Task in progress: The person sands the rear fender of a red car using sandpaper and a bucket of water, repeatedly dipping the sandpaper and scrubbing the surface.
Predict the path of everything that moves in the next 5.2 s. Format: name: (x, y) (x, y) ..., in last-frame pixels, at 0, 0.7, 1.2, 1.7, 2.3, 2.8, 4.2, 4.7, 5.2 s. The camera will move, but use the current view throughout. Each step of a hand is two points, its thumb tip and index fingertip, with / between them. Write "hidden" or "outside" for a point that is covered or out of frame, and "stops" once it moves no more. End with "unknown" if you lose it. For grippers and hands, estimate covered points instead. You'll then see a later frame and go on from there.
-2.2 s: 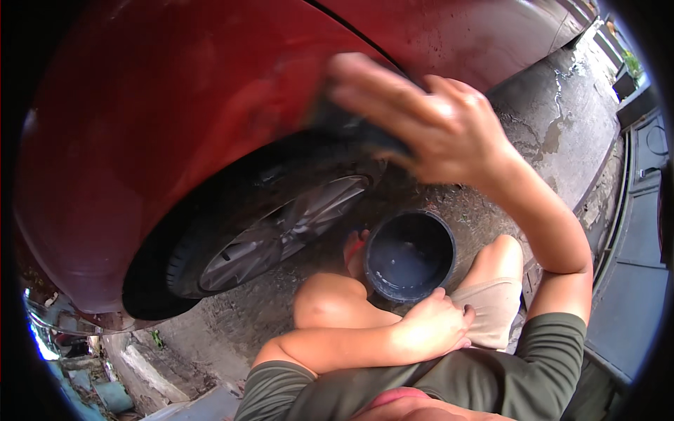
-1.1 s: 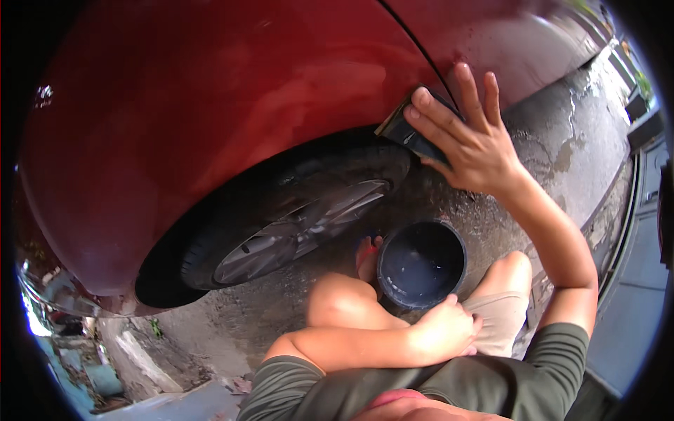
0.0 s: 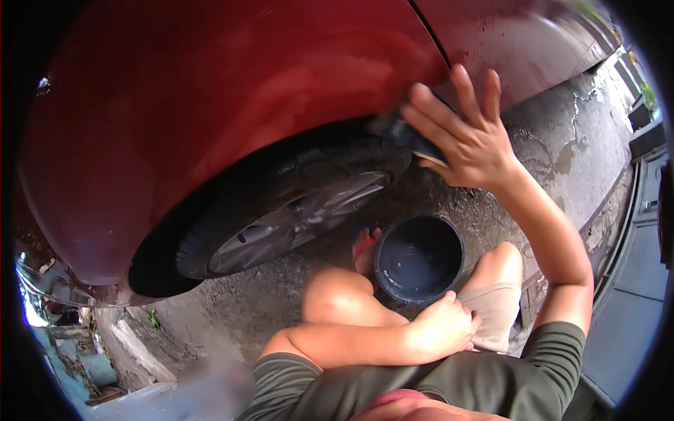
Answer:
folded dark sandpaper: (409, 133) (403, 123) (329, 134) (419, 130) (425, 136) (429, 140) (468, 134) (474, 147) (414, 243)
left hand: (467, 345)/(468, 316) (465, 349)/(469, 316) (466, 351)/(473, 318) (457, 344)/(468, 310) (452, 343)/(463, 306) (448, 335)/(458, 305) (445, 322)/(460, 301) (444, 319)/(458, 297) (449, 319)/(464, 300)
right hand: (408, 159)/(385, 112) (403, 152)/(372, 104) (386, 155)/(333, 98) (411, 156)/(398, 111) (361, 161)/(325, 126) (402, 161)/(413, 118) (438, 120)/(462, 112) (444, 141)/(459, 137) (412, 251)/(413, 241)

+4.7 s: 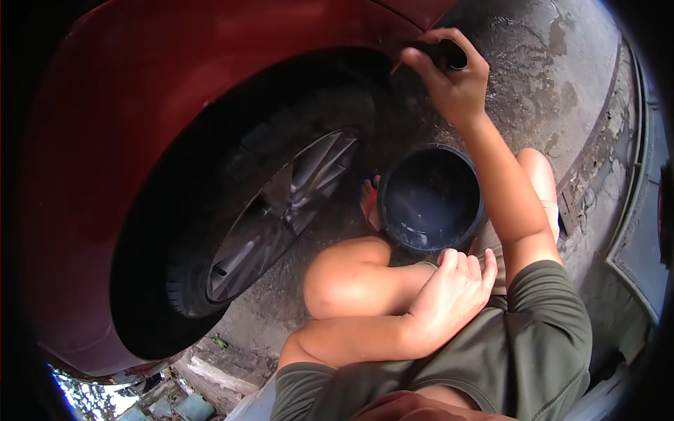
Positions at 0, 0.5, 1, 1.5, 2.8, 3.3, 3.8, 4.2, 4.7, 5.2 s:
folded dark sandpaper: (442, 54) (420, 179) (412, 129) (401, 34) (408, 41) (314, 58) (411, 40) (378, 46) (315, 59) (396, 43)
left hand: (470, 283)/(483, 252) (477, 283)/(491, 253) (477, 286)/(490, 257) (458, 281)/(474, 252) (457, 280)/(467, 248) (458, 279)/(465, 250) (461, 281)/(467, 253) (482, 283)/(487, 259) (478, 283)/(484, 257) (481, 288)/(488, 260)
right hand: (396, 60)/(415, 47) (421, 188)/(419, 177) (395, 135)/(395, 120) (358, 22)/(384, 4) (342, 22)/(361, 14) (303, 26)/(320, 12) (343, 26)/(359, 12) (327, 31)/(340, 9) (308, 35)/(313, 13) (368, 44)/(380, 24)

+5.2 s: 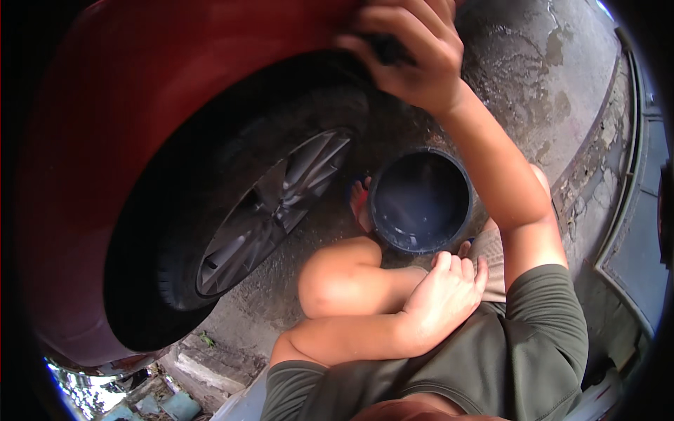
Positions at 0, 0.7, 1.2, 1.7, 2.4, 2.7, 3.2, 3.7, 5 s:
folded dark sandpaper: (388, 48) (342, 58) (356, 62) (346, 60) (423, 129) (412, 190) (416, 189) hidden hidden
left hand: (466, 286)/(473, 260) (461, 281)/(474, 249) (463, 281)/(477, 251) (460, 279)/(474, 248) (487, 291)/(499, 249) (379, 132)/(222, 79) (385, 98)/(323, 42) (433, 188)/(424, 148) (444, 206)/(449, 168)
right hand: (361, 49)/(373, 31) (315, 52)/(318, 22) (326, 51)/(335, 26) (323, 46)/(328, 21) (402, 129)/(411, 127) (401, 199)/(407, 190) (410, 200)/(415, 190) (424, 192)/(418, 181) (414, 201)/(412, 188)

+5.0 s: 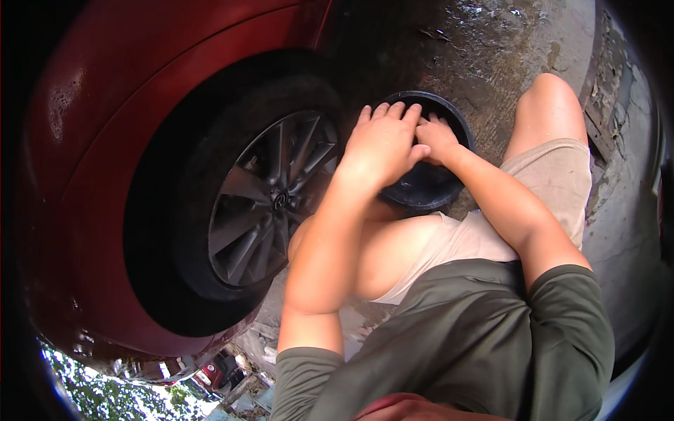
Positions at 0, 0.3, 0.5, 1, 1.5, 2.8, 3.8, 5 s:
folded dark sandpaper: hidden (397, 109) (341, 38) (188, 94) (262, 43) (422, 124) (302, 48) (310, 32)
left hand: (426, 150)/(418, 107) (488, 213)/(492, 165) (514, 261)/(510, 215) (494, 261)/(488, 222) (520, 245)/(516, 214) (343, 219)/(336, 213) (193, 231)/(171, 187) (204, 245)/(178, 204)
right hand: (422, 151)/(418, 137) (387, 98)/(383, 89) (331, 41)/(332, 19) (224, 119)/(201, 90) (260, 89)/(249, 51) (427, 123)/(431, 117) (266, 45)/(282, 45) (277, 21)/(290, 24)

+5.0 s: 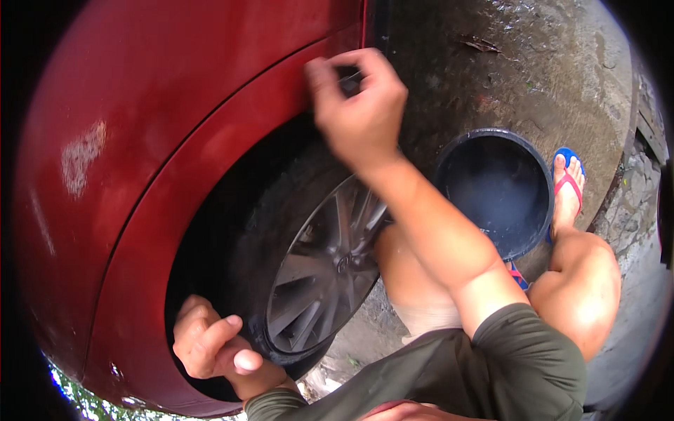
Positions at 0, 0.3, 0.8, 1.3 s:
folded dark sandpaper: (347, 80) (329, 78) (360, 58) (331, 71)
left hand: (264, 375)/(226, 319) (264, 376)/(228, 319) (280, 375)/(236, 316) (285, 357)/(234, 303)
right hand: (298, 71)/(316, 72) (276, 76)/(297, 75) (310, 62)/(321, 64) (290, 64)/(311, 63)

